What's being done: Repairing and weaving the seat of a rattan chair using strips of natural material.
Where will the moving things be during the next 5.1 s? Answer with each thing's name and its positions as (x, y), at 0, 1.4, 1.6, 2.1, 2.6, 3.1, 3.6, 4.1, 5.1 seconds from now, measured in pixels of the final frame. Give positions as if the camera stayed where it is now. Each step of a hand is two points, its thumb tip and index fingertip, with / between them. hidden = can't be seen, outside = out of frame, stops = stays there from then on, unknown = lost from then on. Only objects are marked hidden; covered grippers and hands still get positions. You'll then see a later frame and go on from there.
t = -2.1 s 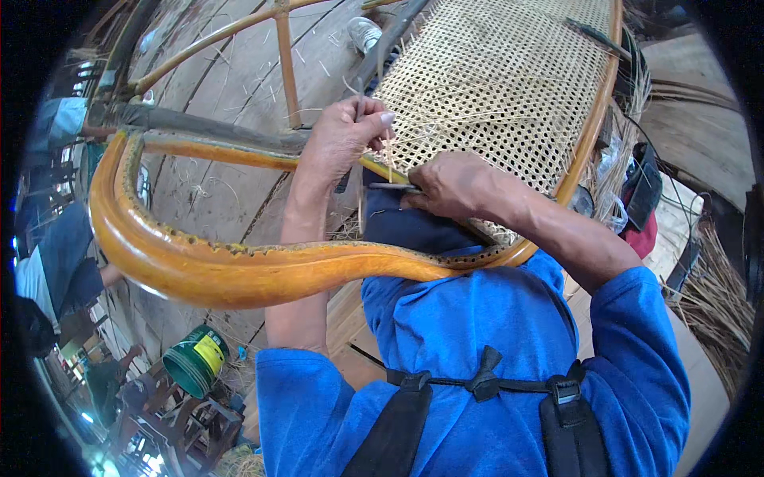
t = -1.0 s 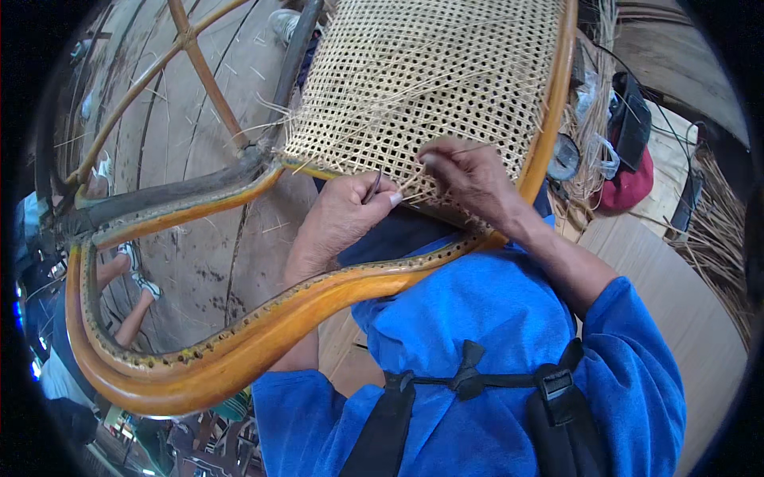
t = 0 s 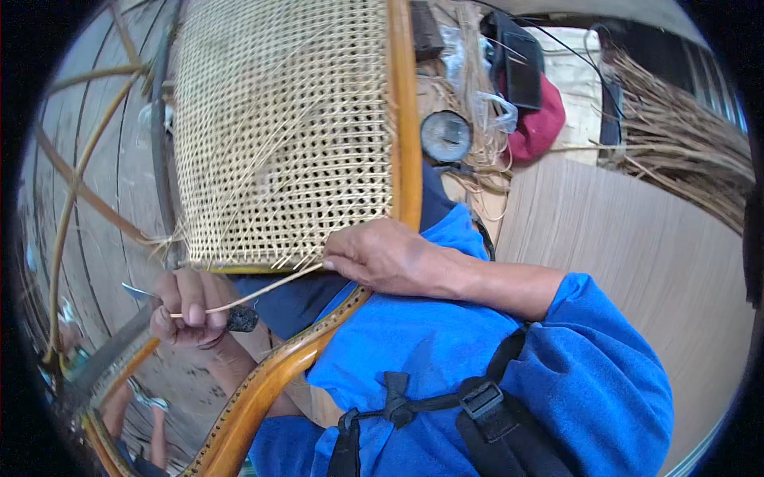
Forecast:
metal weaving pick with black wrapped handle: (191, 305) (307, 432) (317, 452) (303, 354) (329, 325) (354, 351) (344, 340) (398, 327) hidden
small dark knife: outside outside outside outside (348, 292) (372, 294) (364, 311) (490, 246) (416, 271)
thin rattan strip: (251, 296) (319, 388) (316, 364) (312, 292) (349, 307) (367, 312) (357, 294) (424, 265) hidden
left hand: (158, 314)/(176, 315) (315, 420)/(316, 414) (339, 439)/(335, 427) (315, 323)/(325, 327) (344, 308)/(346, 305) (365, 330)/(361, 322) (352, 317)/(348, 309) (398, 323)/(394, 317) (378, 184)/(404, 178)
right hand: (334, 264)/(337, 257) (460, 83)/(450, 80) outside outside (368, 319)/(342, 295) (381, 316)/(369, 297) (374, 340)/(349, 312) (458, 202)/(451, 197) (391, 242)/(378, 242)

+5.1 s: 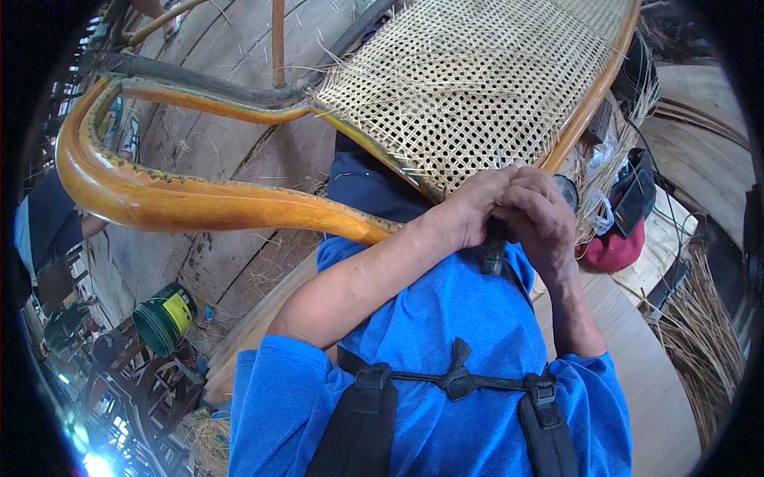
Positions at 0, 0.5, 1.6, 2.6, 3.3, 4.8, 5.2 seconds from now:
metal weaving pick with black wrapped handle: hidden hidden (406, 127) (408, 128) (437, 108) (469, 123) (466, 120)
small dark knife: (494, 248) hidden hidden hidden hidden (512, 136) (507, 132)
thin rattan strip: hidden hidden (436, 138) (436, 131) (420, 167) (395, 181) (392, 183)
left hand: (517, 170)/(534, 183) (300, 292)/(304, 301) (397, 126)/(384, 125) (399, 127)/(382, 126) (470, 112)/(468, 117) (501, 124)/(494, 142) (494, 119)/(488, 136)
right hand: (502, 208)/(501, 196) (541, 146)/(528, 131) (461, 131)/(460, 138) (461, 131)/(453, 136) (565, 170)/(564, 160) (499, 137)/(507, 116) (493, 131)/(501, 111)

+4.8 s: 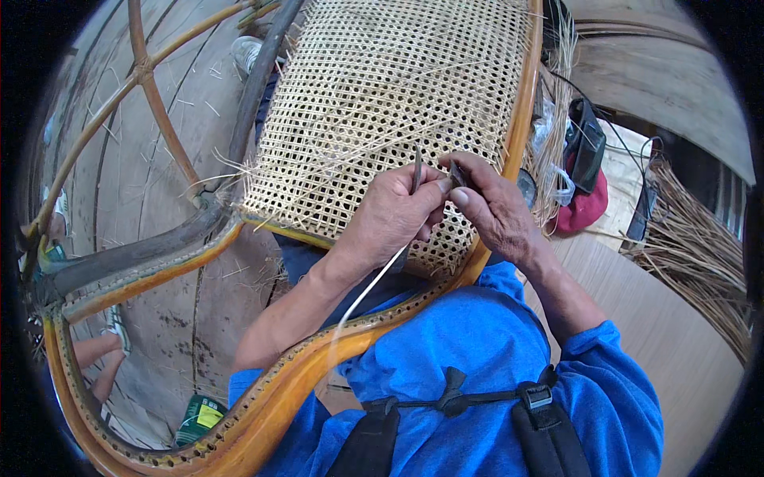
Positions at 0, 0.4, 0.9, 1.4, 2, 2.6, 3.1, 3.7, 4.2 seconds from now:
metal weaving pick with black wrapped handle: (414, 191) (409, 188) (391, 194) (389, 172) (358, 176) (349, 202) stops
thin rattan strip: (368, 289) (366, 290) (404, 287) (425, 177) (376, 177) (386, 204) (388, 204) (380, 208) (380, 210)
left hand: (448, 180)/(446, 200) (438, 176)/(438, 198) (426, 170)/(423, 186) (420, 177)/(427, 173) (363, 176)/(353, 162) (328, 210)/(323, 212) (352, 205)/(324, 210) (348, 206)/(328, 207) (345, 206)/(330, 210)
right hand: (451, 196)/(448, 160) (443, 193)/(440, 157) (540, 174)/(545, 163) (433, 170)/(419, 185) (384, 174)/(393, 175) (409, 192)/(411, 190) (411, 187)/(413, 187) (396, 199)/(398, 191) (396, 198)/(399, 198)

